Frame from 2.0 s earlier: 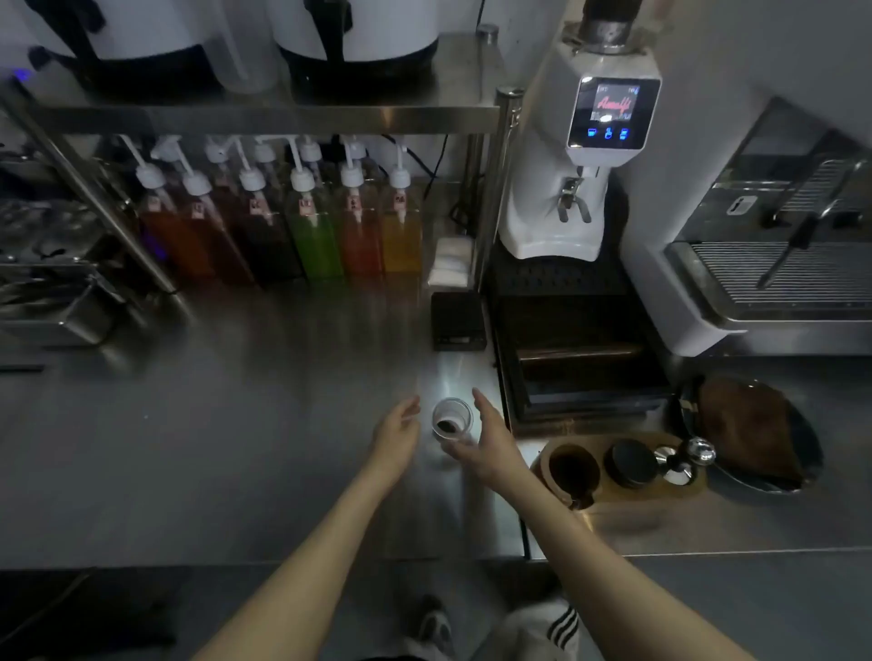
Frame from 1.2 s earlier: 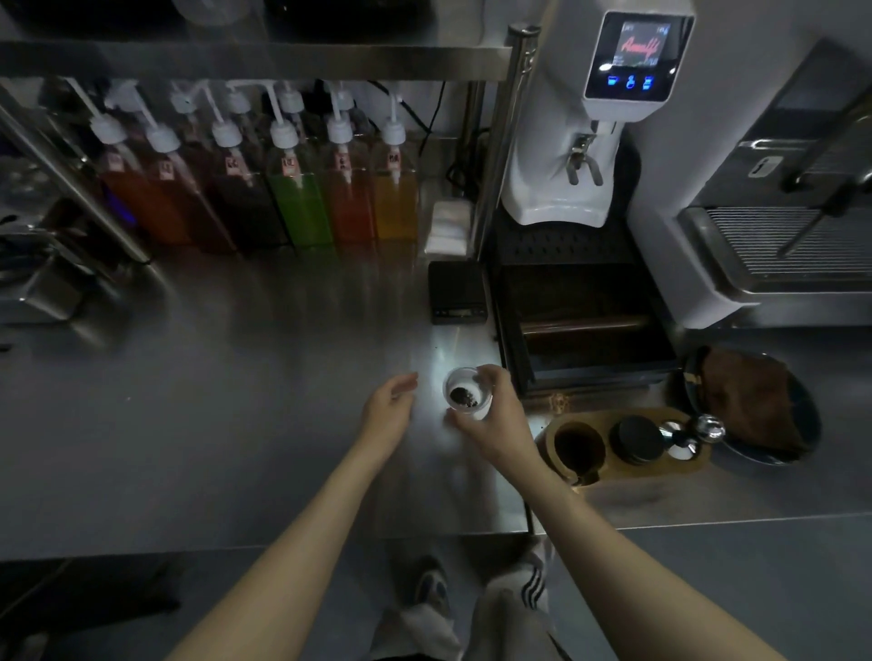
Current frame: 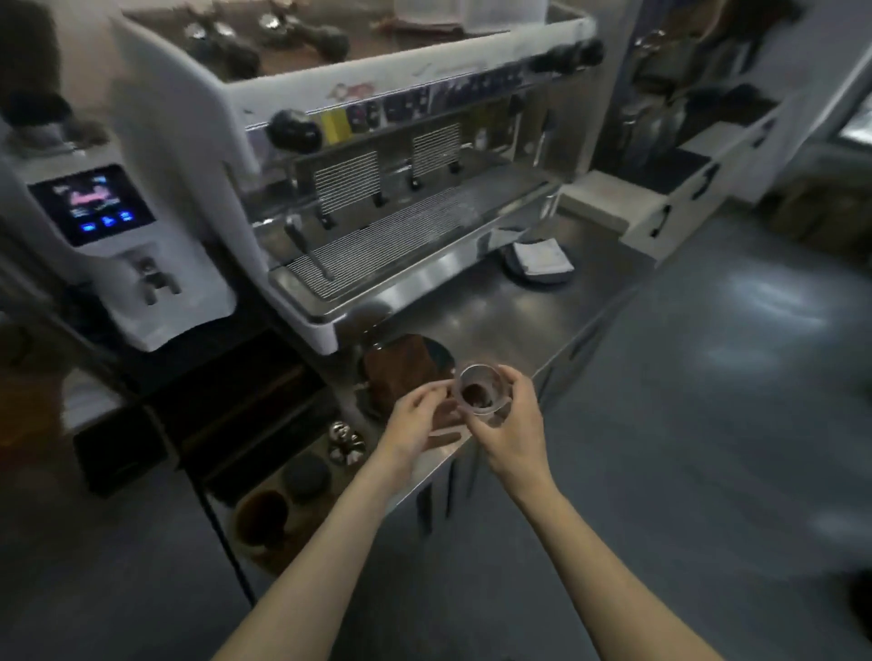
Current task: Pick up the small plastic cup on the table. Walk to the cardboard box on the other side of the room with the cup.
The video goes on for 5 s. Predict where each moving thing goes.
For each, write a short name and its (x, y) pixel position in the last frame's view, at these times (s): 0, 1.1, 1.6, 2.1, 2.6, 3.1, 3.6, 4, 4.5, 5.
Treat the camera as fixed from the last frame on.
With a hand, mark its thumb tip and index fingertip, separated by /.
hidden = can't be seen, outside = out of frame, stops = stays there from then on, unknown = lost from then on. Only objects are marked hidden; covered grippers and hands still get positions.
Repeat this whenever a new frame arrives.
small clear plastic cup: (481, 391) (778, 297) (836, 283) outside outside outside outside outside outside outside
left hand: (443, 390)/(463, 388) (730, 266)/(743, 273) (790, 244)/(800, 251) (868, 206)/outside (862, 172)/(870, 178) (852, 141)/(861, 145) outside outside outside outside
right hand: (455, 408)/(488, 369) (748, 300)/(795, 284) (808, 284)/(853, 279) outside outside outside outside outside outside outside

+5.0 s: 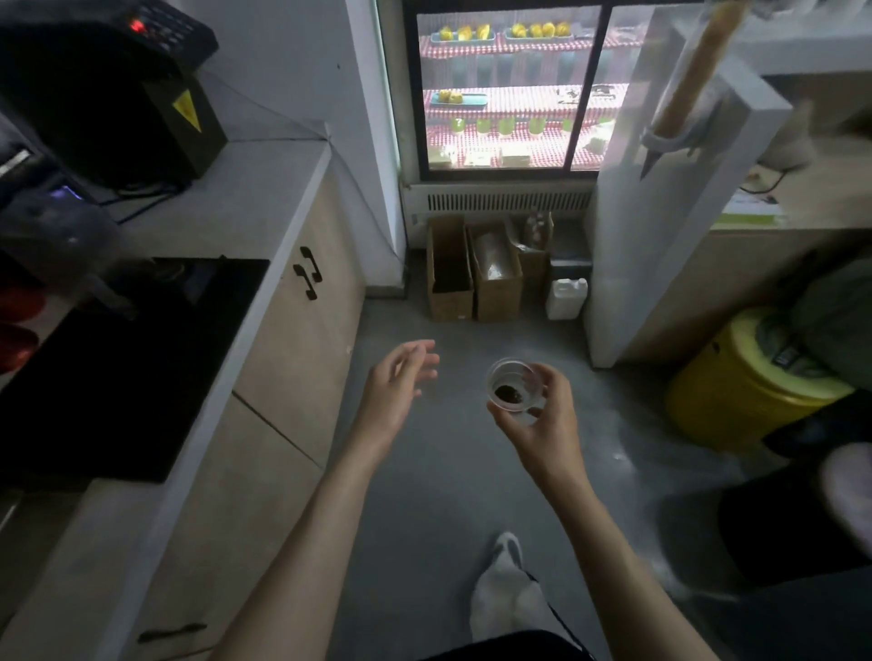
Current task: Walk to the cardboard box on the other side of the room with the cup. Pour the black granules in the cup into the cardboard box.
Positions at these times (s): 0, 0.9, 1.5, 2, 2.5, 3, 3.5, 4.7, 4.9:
small clear plastic cup: (514, 388) (513, 214) (478, 158) (478, 165) (470, 211) (466, 244) (465, 246) (460, 258) (458, 261)
left hand: (421, 346)/(437, 344) (448, 188)/(458, 190) (428, 139)/(436, 144) (433, 152)/(439, 159) (432, 212)/(437, 213) (433, 238)/(437, 237) (446, 246)/(451, 246) (436, 248)/(442, 249) (436, 248)/(442, 249)
right hand: (491, 406)/(526, 368) (498, 230)/(520, 198) (467, 170)/(483, 142) (470, 181)/(479, 152) (462, 222)/(471, 204) (459, 253)/(467, 238) (460, 254)/(467, 239) (456, 258)/(462, 251) (454, 262)/(458, 254)

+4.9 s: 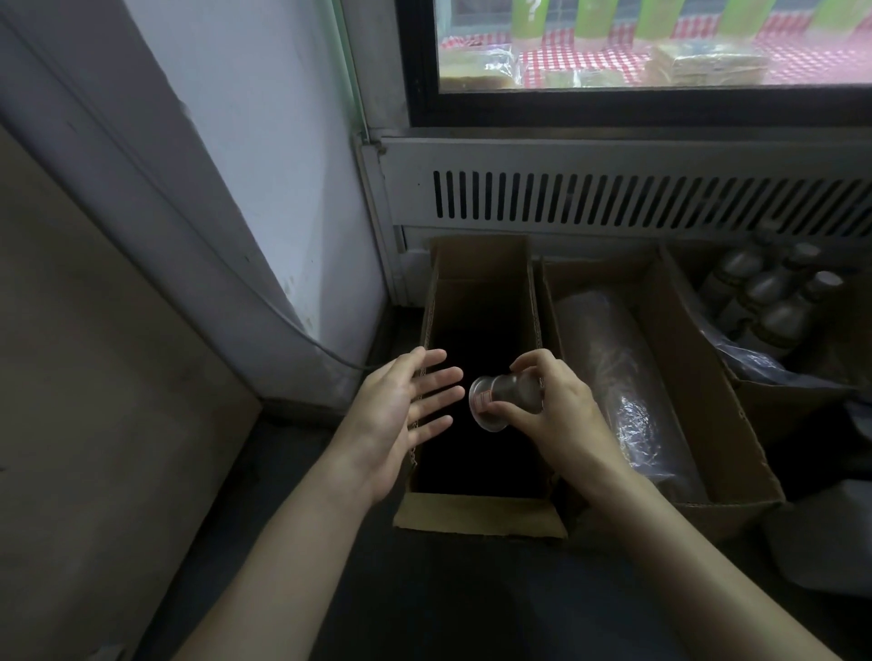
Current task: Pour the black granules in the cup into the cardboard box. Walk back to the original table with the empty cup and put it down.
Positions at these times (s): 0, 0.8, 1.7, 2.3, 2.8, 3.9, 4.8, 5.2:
small clear plastic cup: (505, 399) (497, 418) (496, 373) (491, 376) (499, 382) hidden hidden hidden
left hand: (418, 352)/(445, 354) (421, 344)/(446, 345) (464, 371)/(472, 392) (434, 356)/(474, 363) (437, 359)/(475, 370) unknown
right hand: (490, 404)/(509, 369) (478, 415)/(477, 372) (491, 361)/(502, 335) (470, 407)/(496, 351) (471, 410)/(502, 353) unknown

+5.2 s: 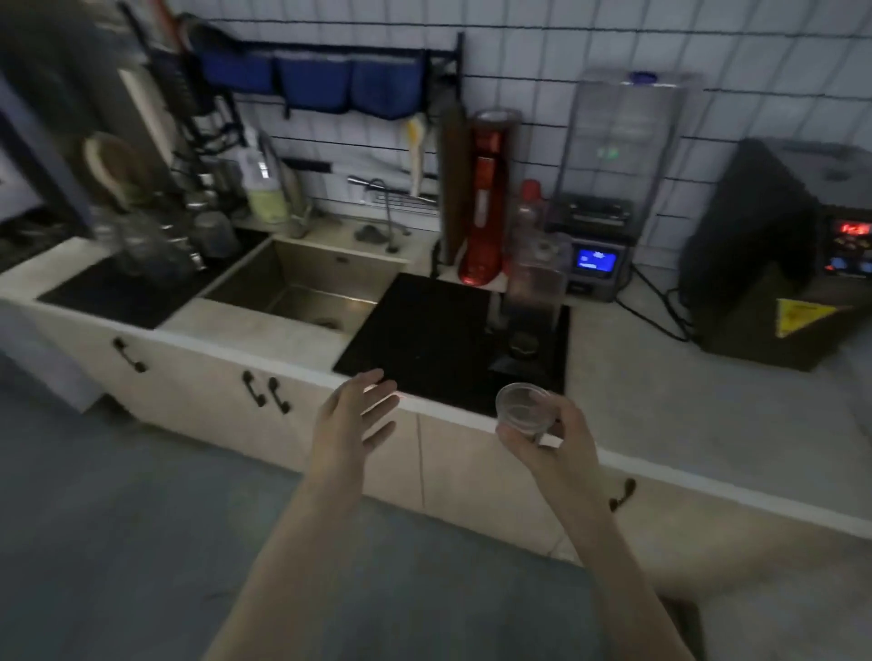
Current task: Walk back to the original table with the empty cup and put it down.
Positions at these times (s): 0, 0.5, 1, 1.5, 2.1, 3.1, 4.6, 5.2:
small clear plastic cup: (525, 413) (273, 359) (142, 336) (51, 292) outside outside outside outside
left hand: (354, 378)/(373, 373) (90, 366)/(124, 360) outside outside outside outside outside outside
right hand: (490, 429)/(520, 395) (248, 381)/(276, 343) (115, 353)/(139, 321) (32, 311)/(48, 285) outside outside outside outside

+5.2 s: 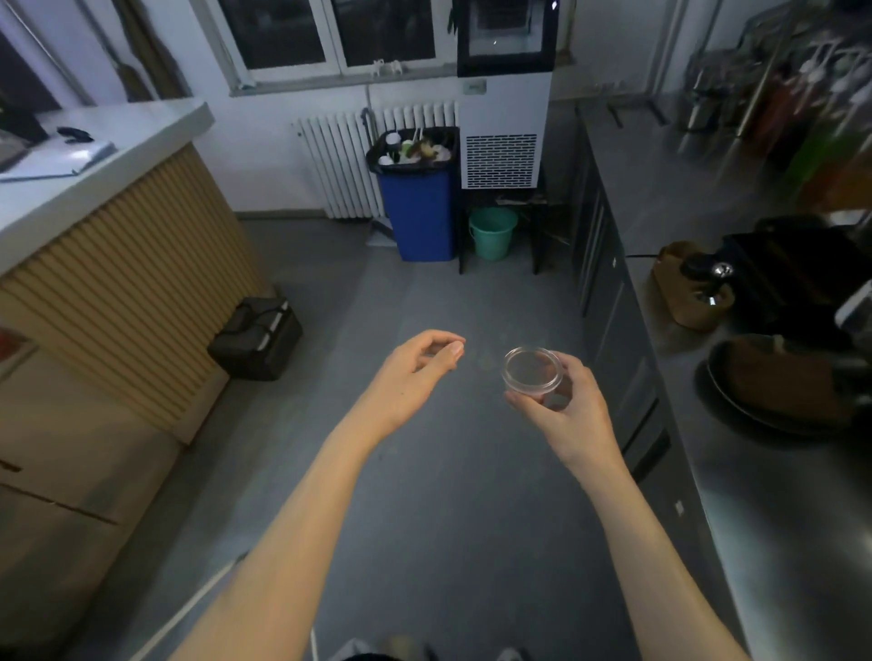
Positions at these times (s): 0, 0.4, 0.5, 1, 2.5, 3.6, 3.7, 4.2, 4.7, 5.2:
small clear plastic cup: (533, 376) (561, 306) (563, 277) (556, 205) (716, 123) outside outside outside outside outside
left hand: (462, 342)/(470, 343) (478, 285)/(487, 288) (474, 263)/(484, 266) (482, 188)/(491, 193) (693, 125)/(712, 121) outside outside outside outside outside
right hand: (505, 395)/(536, 356) (536, 317)/(562, 292) (539, 290)/(565, 269) (535, 210)/(561, 198) (696, 125)/(729, 119) outside outside outside outside outside

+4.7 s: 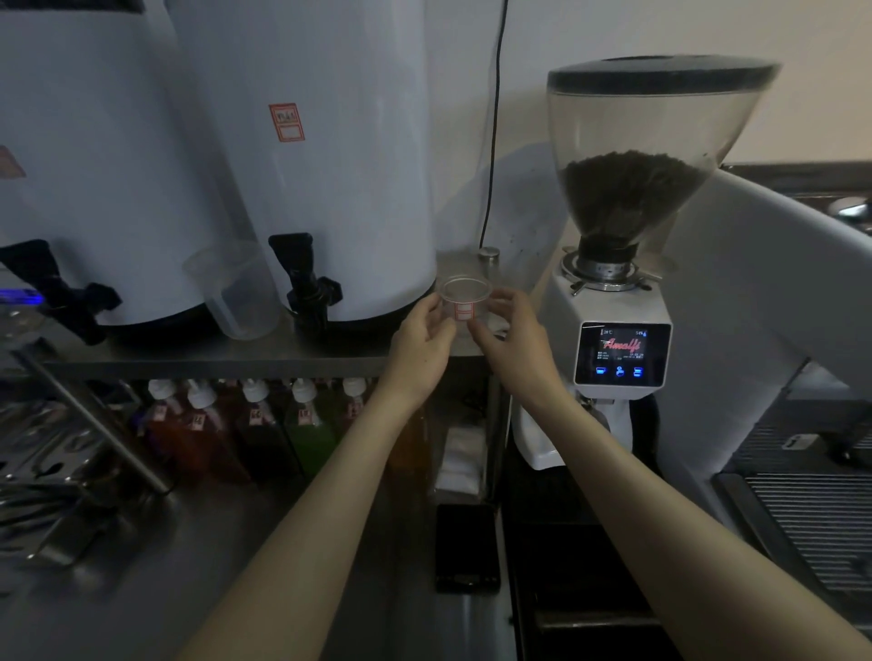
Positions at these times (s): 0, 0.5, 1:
left hand: (453, 316)/(447, 288) (466, 320)/(461, 295) (470, 332)/(462, 303)
right hand: (467, 314)/(488, 292) (471, 319)/(497, 294) (480, 328)/(494, 304)

